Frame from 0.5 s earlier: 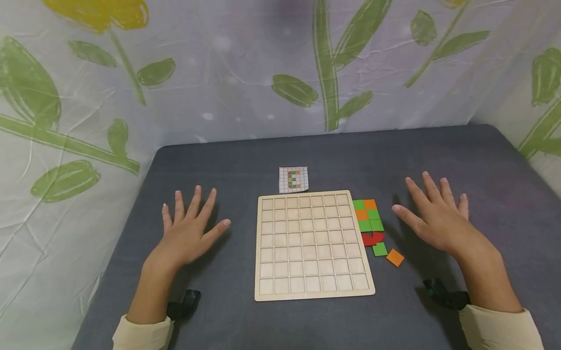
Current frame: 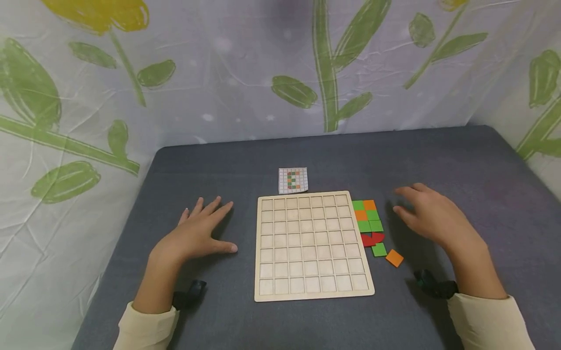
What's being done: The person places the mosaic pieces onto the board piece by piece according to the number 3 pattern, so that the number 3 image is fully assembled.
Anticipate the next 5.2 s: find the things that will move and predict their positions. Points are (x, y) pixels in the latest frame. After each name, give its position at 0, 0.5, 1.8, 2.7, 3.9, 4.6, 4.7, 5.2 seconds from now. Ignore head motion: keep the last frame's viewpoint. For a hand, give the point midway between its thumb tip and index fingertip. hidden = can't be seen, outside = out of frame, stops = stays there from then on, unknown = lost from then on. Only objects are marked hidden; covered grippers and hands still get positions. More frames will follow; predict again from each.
orange square tile: (369, 205) (369, 205) (370, 203) (338, 200) (317, 206) (317, 206) (317, 207) (318, 211)
left hand: (231, 224) (253, 223) stops
right hand: (387, 203) (368, 204) (368, 207) (337, 201) (317, 206) (317, 205) (317, 205) (316, 209)

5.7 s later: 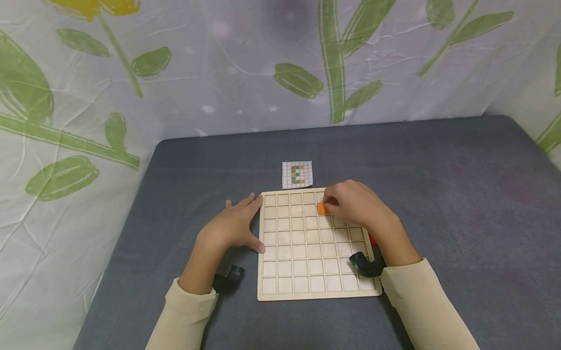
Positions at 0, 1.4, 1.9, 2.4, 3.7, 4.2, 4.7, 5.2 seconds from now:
green square tile: (365, 201) (365, 201) (365, 201) (365, 201) (367, 199) (367, 197) (357, 196) (343, 199)
right hand: (320, 207) (324, 204) (352, 188) (364, 197) (364, 200) (363, 199) (353, 197) (340, 198)

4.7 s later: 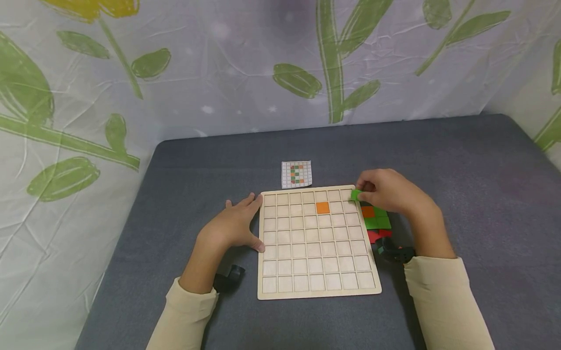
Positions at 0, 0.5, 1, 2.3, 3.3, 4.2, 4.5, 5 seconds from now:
green square tile: (356, 195) (342, 198) (325, 205) (309, 208) stops
right hand: (352, 196) (339, 197) (322, 204) (309, 207) (314, 210) (371, 232) (366, 242) (364, 243)

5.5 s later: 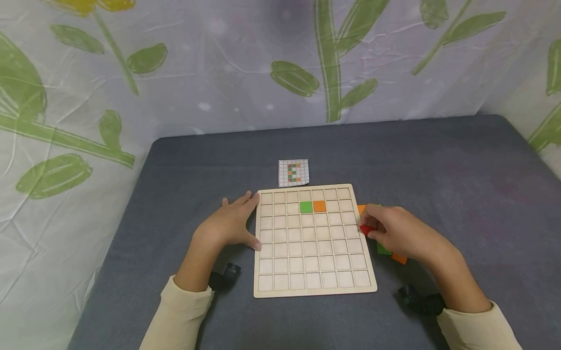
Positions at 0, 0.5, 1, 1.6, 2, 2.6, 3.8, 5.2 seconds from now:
red quarter-circle tile: (366, 229) (353, 233) (350, 230) (348, 229) (347, 229) (322, 212) (292, 207) (293, 209)
right hand: (359, 233) (346, 234) (340, 228) (339, 231) (339, 230) (318, 214) (289, 205) (291, 206)

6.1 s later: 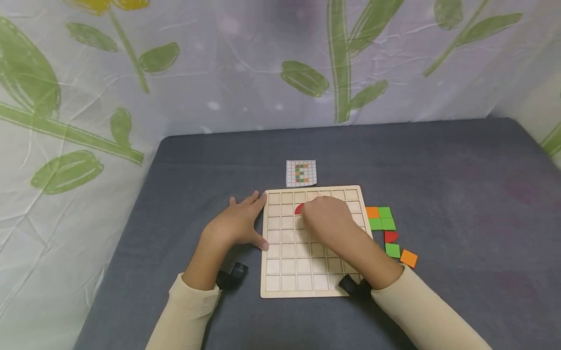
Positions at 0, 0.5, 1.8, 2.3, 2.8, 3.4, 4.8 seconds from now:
green square tile: (393, 250) (393, 250) (389, 249) (381, 236) (371, 232) (348, 229) (309, 222)
right hand: (309, 221) (375, 233) (384, 254) (375, 246) (367, 239) (346, 229) (311, 222)

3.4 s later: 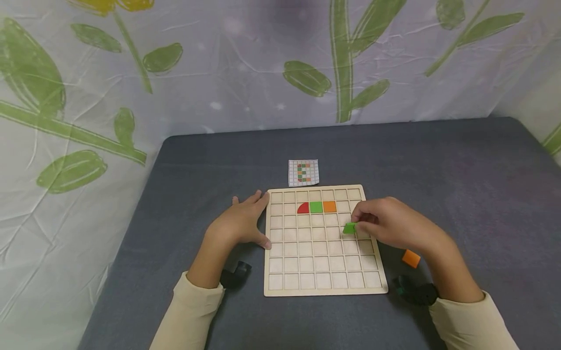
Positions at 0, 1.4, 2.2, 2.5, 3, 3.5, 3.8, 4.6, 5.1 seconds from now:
green square tile: (350, 228) (312, 221) (304, 220) stops
right hand: (349, 228) (313, 221) (303, 220) (302, 219) (309, 224) (314, 234) (328, 241) (367, 250) (396, 260)

